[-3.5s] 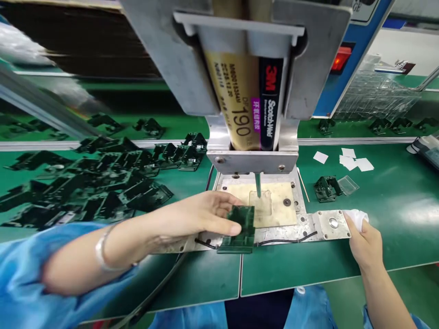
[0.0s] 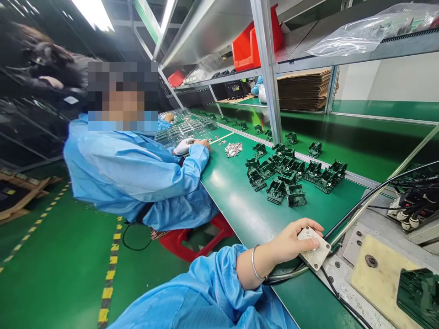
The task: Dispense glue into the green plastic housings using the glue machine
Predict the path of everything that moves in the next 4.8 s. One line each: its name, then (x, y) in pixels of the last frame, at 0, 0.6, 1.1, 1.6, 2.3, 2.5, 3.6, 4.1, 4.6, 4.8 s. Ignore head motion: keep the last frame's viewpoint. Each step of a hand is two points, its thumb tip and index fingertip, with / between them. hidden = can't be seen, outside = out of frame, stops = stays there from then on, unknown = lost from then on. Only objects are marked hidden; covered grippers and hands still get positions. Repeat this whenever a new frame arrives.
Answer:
left hand: (322, 245)/(322, 232) (323, 246)/(321, 232) (323, 245)/(322, 232) (322, 238)/(318, 225) (324, 238)/(319, 225) (325, 239)/(318, 225) (329, 241)/(322, 228) (332, 241)/(320, 226) (330, 240)/(320, 225) (333, 243)/(320, 226)

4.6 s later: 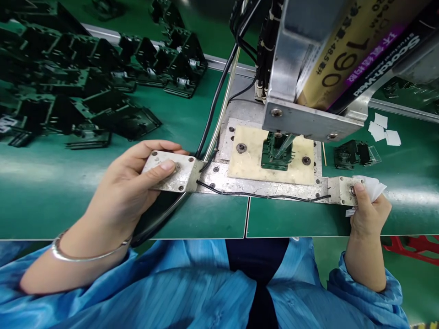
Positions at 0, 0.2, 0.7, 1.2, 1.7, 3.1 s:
green plastic housing: (276, 152) (276, 152) (276, 152) (276, 152) (276, 152) (272, 169)
left hand: (183, 161)/(178, 149) (183, 161)/(178, 150) (181, 157)/(179, 149) (181, 159)/(177, 149) (185, 160)/(179, 150) (292, 172)/(274, 160)
right hand: (354, 184)/(354, 191) (352, 183)/(352, 191) (350, 184)/(351, 189) (353, 184)/(353, 190) (354, 183)/(353, 190) (348, 182)/(347, 185)

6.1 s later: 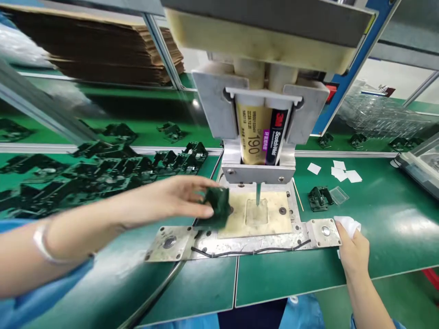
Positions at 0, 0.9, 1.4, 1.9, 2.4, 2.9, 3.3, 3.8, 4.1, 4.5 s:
green plastic housing: (213, 207) (255, 210) stops
left hand: (222, 198)/(222, 188) (212, 217)/(209, 188) unknown
right hand: (336, 221)/(334, 223) (336, 223)/(333, 225) (327, 223)/(328, 225) stops

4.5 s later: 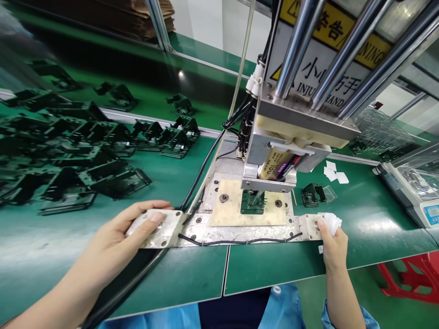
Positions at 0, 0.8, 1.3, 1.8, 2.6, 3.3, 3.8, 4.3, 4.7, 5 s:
left hand: (165, 213)/(166, 209) (167, 212)/(167, 208) (170, 212)/(166, 208) (171, 212)/(166, 207) (173, 214)/(167, 207) (172, 213)/(167, 208) (171, 212)/(167, 207) (172, 213)/(168, 208) (170, 214)/(165, 204) (222, 221)/(214, 183)

